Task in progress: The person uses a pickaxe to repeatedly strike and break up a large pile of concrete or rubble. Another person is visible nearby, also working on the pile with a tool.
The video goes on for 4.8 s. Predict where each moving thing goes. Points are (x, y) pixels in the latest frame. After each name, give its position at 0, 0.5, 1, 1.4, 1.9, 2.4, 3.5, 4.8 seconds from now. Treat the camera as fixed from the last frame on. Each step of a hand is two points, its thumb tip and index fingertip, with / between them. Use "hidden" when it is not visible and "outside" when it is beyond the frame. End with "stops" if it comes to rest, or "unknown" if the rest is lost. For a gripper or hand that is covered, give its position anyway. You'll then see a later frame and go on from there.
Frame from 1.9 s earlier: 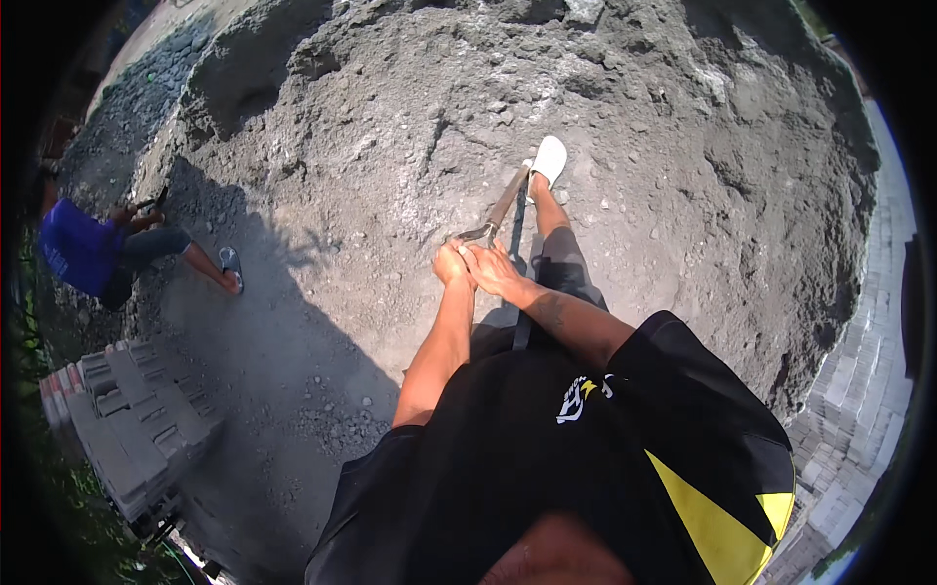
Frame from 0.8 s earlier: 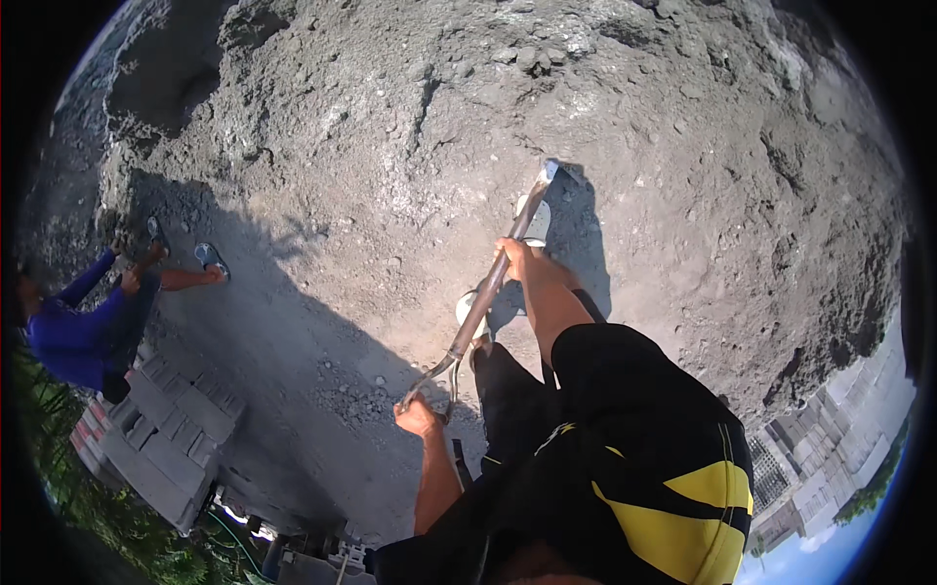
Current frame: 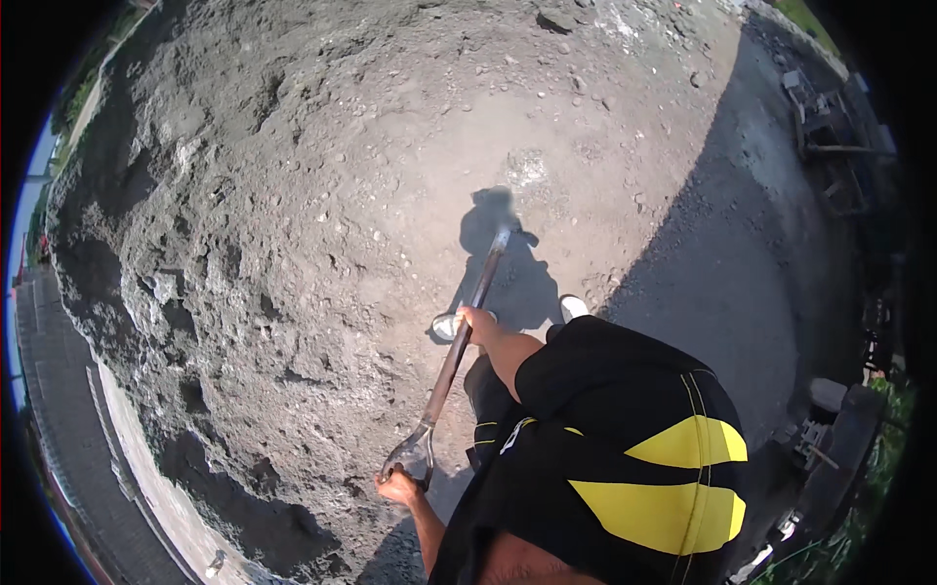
metal shovel with D-handle: (467, 325) (746, 303) (682, 282) (518, 408) (377, 384) (359, 384) (413, 368) (696, 304)
left hand: (397, 465)/(391, 467) (673, 296)/(670, 293) (593, 369)/(587, 349) (571, 523)/(568, 520) (407, 419)/(405, 422) (378, 415)/(378, 415) (491, 441)/(492, 444) (621, 355)/(611, 343)
right hand: (456, 307)/(458, 311) (770, 289)/(766, 296) (676, 245)/(678, 254) (491, 382)/(495, 383) (405, 375)/(418, 381) (379, 378)/(386, 374) (402, 359)/(403, 357) (707, 255)/(710, 263)

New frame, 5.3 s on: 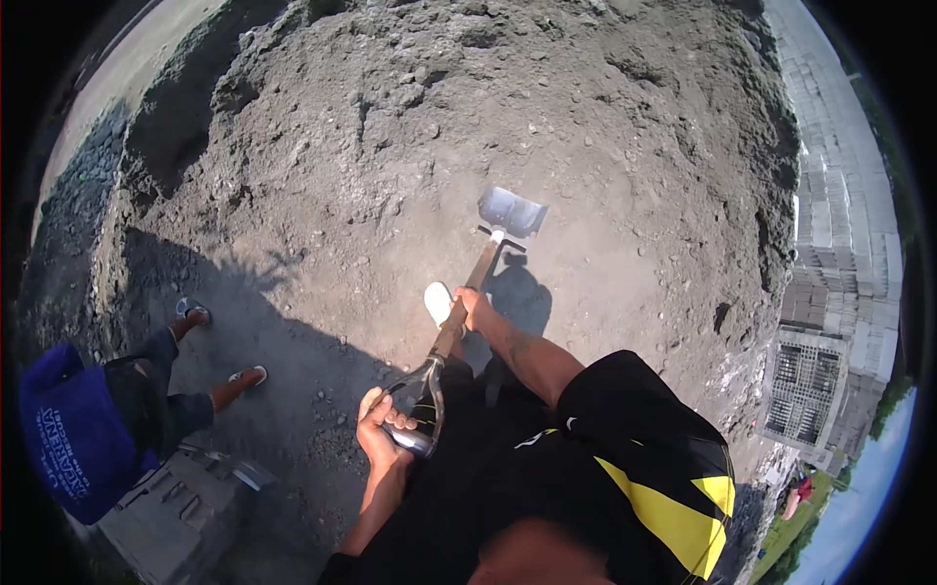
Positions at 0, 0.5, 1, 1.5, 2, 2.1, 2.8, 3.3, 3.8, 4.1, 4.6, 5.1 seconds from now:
metal shovel with D-handle: (464, 304) (479, 170) (466, 176) (477, 208) (452, 218) (452, 225) (536, 393) (603, 541) (509, 388) (473, 287) (461, 212) (447, 241)
left hand: (388, 394)/(380, 389) (449, 196)/(436, 196) (439, 231)/(440, 230) (440, 291)/(441, 297) (385, 298)/(380, 301) (368, 302)/(363, 304) (478, 329)/(476, 320) (605, 520)/(615, 515) (447, 463)/(439, 446) (439, 362)/(425, 351) (451, 237)/(437, 232) (426, 311)/(427, 311)
right hand: (457, 288)/(456, 292) (478, 205)/(471, 213) (472, 197)/(479, 215) (468, 195)/(471, 199) (450, 211)/(452, 213) (448, 213)/(451, 216) (555, 391)/(554, 394) (612, 552)/(604, 551) (507, 346)/(509, 350) (458, 300)/(457, 306) (473, 232)/(467, 245) (451, 263)/(468, 278)

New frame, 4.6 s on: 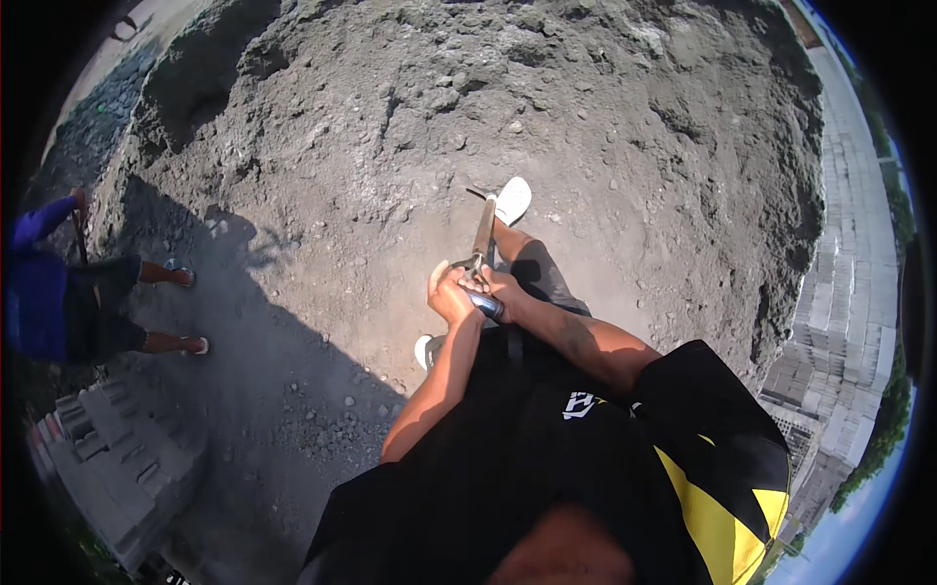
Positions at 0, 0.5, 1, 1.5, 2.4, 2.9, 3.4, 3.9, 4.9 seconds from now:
metal shovel with D-handle: (483, 240) (459, 258) (473, 264) (462, 269) (593, 511) (527, 439) (436, 351) (419, 290) (437, 278)
left hand: (467, 267)/(453, 256) (422, 325)/(422, 326) (426, 348)/(422, 353) (362, 308)/(353, 310) (605, 445)/(611, 433) (459, 520)/(453, 508) (427, 391)/(416, 383) (392, 319)/(383, 318) (431, 367)/(429, 366)
right hand: (489, 262)/(481, 274) (458, 282)/(472, 300) (462, 251)/(465, 255) (483, 244)/(485, 251) (604, 515)/(597, 519) (521, 389)/(521, 393) (432, 355)/(433, 371) (429, 296)/(422, 309) (432, 275)/(441, 273)

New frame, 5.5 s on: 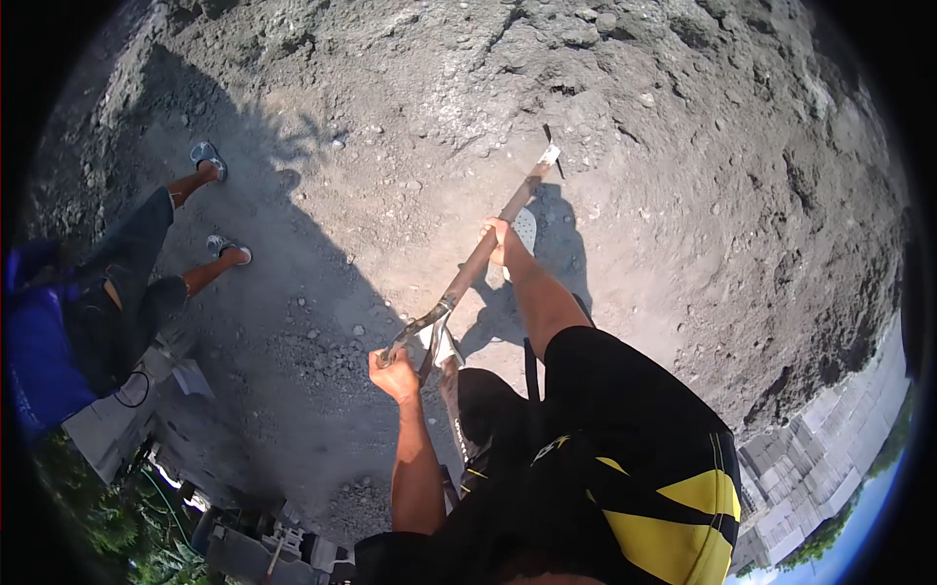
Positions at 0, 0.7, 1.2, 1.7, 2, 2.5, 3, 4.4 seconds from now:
metal shovel with D-handle: (480, 256) (574, 440) (548, 510) (650, 439) (702, 317) (827, 63) outside (735, 45)
left hand: (402, 348)/(396, 353) (543, 421)/(539, 413) (581, 512)/(589, 508) (640, 486)/(655, 469) (638, 461)/(627, 444) (799, 83)/(786, 65) (694, 14)/outside (684, 80)/(670, 85)
right hand: (485, 220)/(493, 225) (600, 424)/(593, 431) (543, 510)/(536, 510) (655, 391)/(651, 397) (676, 243)/(670, 242) (829, 114)/(805, 91) (726, 31)/(712, 25) (690, 354)/(684, 349)

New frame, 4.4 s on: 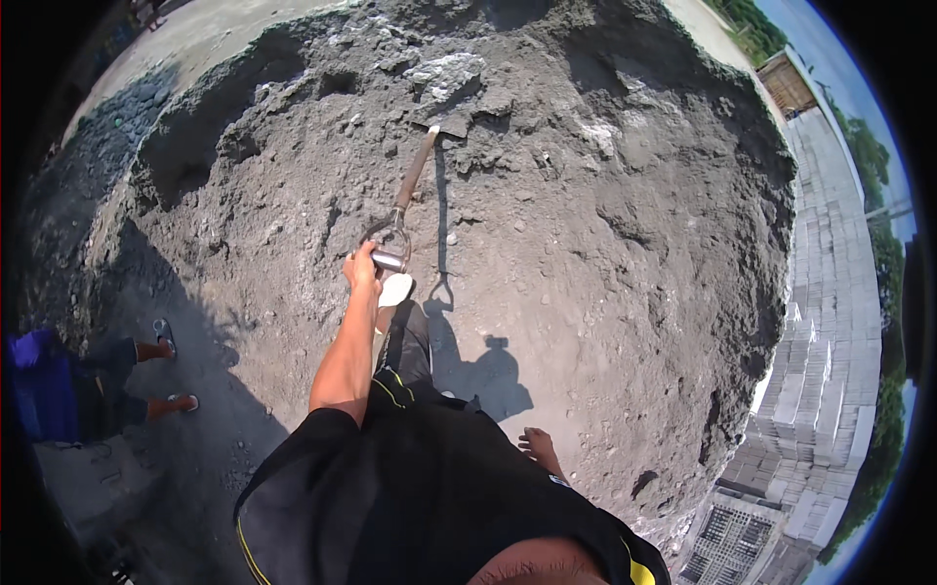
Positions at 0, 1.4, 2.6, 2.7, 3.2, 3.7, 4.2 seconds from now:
metal shovel with D-handle: (410, 183) (351, 255) outside outside (453, 422) (316, 332) (360, 194)
left hand: (374, 237)/(370, 245) (204, 285)/(203, 300) outside outside (362, 500)/(384, 461) (222, 429)/(221, 413) (341, 229)/(342, 217)
right hand: (524, 428)/(524, 427) (376, 240)/(377, 245) outside (433, 579)/(431, 574) (449, 366)/(446, 367) (326, 306)/(331, 308) (337, 236)/(345, 232)

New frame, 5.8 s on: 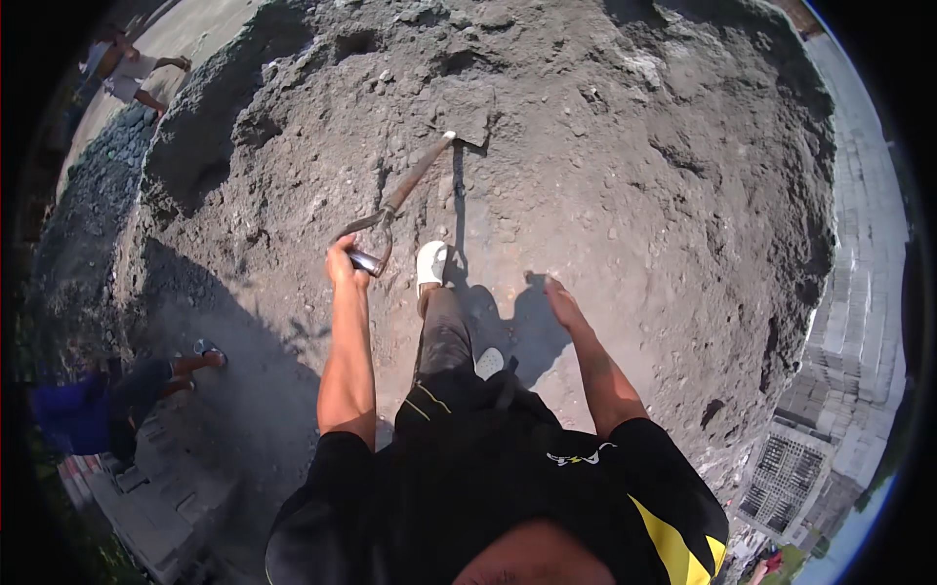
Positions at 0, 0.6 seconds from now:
metal shovel with D-handle: (407, 184) (406, 210)
left hand: (363, 238)/(361, 240) (333, 292)/(328, 291)
right hand: (541, 282)/(542, 277) (414, 181)/(415, 188)

